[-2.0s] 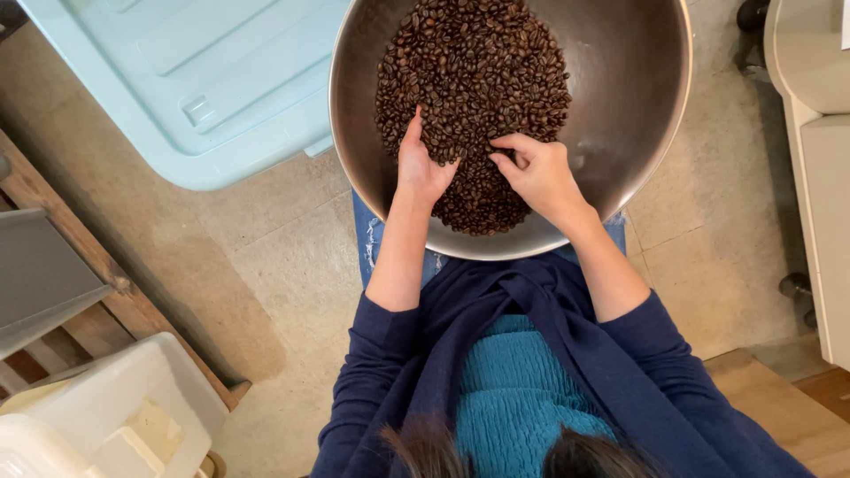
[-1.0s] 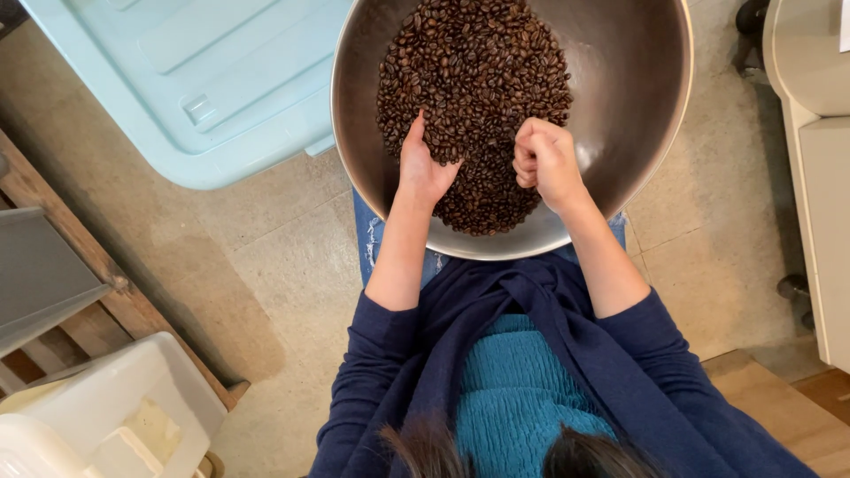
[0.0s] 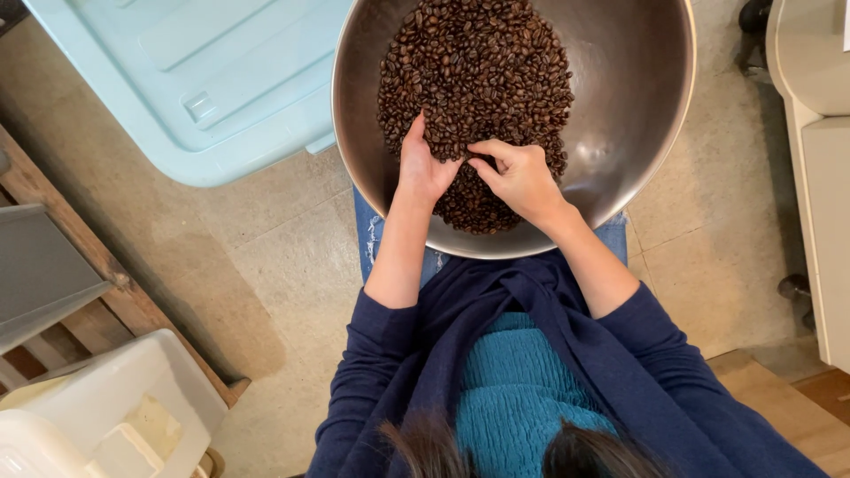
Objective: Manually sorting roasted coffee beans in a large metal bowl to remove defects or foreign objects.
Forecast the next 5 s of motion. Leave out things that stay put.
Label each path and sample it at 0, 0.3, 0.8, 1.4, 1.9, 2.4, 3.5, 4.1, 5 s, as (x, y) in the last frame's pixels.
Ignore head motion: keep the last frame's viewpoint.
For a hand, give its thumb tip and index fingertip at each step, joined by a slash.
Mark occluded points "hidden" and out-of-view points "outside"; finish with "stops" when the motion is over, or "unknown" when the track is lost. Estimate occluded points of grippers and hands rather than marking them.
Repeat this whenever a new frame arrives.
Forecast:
left hand: (424, 108)/(446, 100) (424, 109)/(447, 100) (424, 106)/(447, 101) (424, 112)/(445, 100) (423, 109)/(446, 99) (421, 114)/(439, 107) (420, 112)/(440, 105) (421, 114)/(442, 106) (443, 135)/(425, 107)
right hand: (481, 159)/(473, 150) (482, 152)/(468, 145) (493, 145)/(487, 146) (530, 169)/(515, 176) (503, 232)/(491, 225) (495, 189)/(490, 193) (503, 171)/(501, 174) (515, 168)/(511, 178) outside

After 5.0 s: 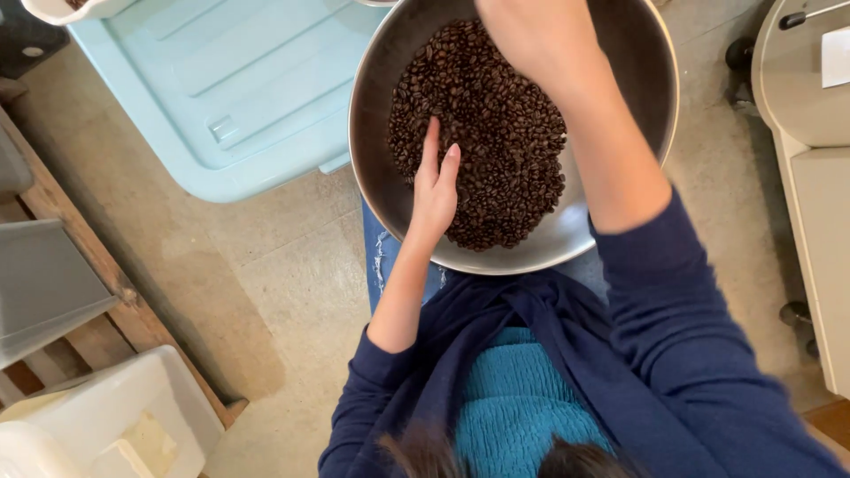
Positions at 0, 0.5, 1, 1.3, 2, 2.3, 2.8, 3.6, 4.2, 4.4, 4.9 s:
left hand: (452, 150)/(434, 124) (441, 104)/(430, 106) (431, 112)/(458, 106) (432, 112)/(460, 108) (436, 115)/(463, 108) (439, 110)/(461, 112) (439, 110)/(454, 114) (437, 119)/(462, 113) (441, 120)/(465, 113) (444, 122)/(469, 116) (446, 119)/(454, 112)
right hand: outside (531, 87)/(539, 92) (516, 103)/(506, 95) (515, 113)/(519, 79) (475, 128)/(474, 124) (510, 119)/(509, 110) (518, 118)/(515, 109) (455, 92)/(452, 72) (485, 112)/(479, 85) (460, 94)/(457, 84) (516, 1)/(486, 7)

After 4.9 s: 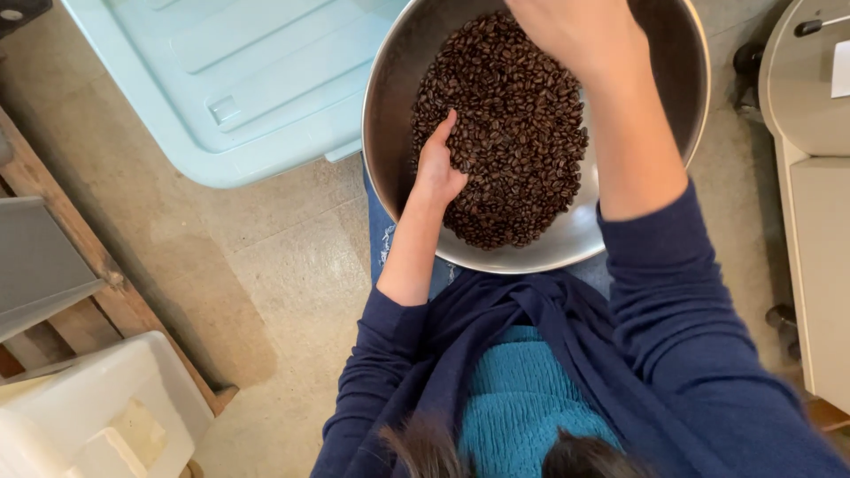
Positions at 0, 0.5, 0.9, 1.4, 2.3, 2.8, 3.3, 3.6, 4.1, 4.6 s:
right hand: outside (648, 88)/(581, 67) (676, 96)/(624, 113) (671, 105)/(610, 89) (546, 144)/(549, 117) (516, 163)/(520, 149) (539, 157)/(539, 154) (556, 165)/(539, 156) (526, 111)/(491, 111) unknown

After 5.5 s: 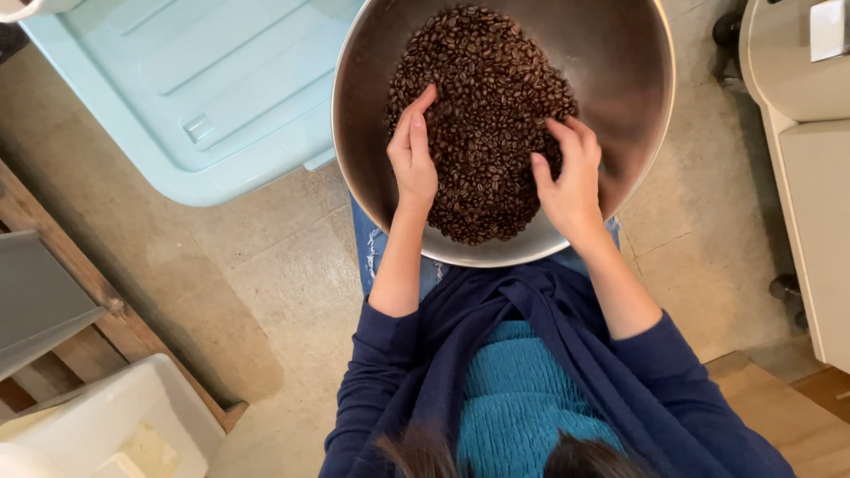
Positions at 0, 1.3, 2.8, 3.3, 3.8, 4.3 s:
right hand: (534, 157)/(545, 125) (511, 108)/(536, 98) (516, 169)/(502, 168) (485, 197)/(475, 181) (527, 155)/(525, 142) (530, 117)/(528, 102)

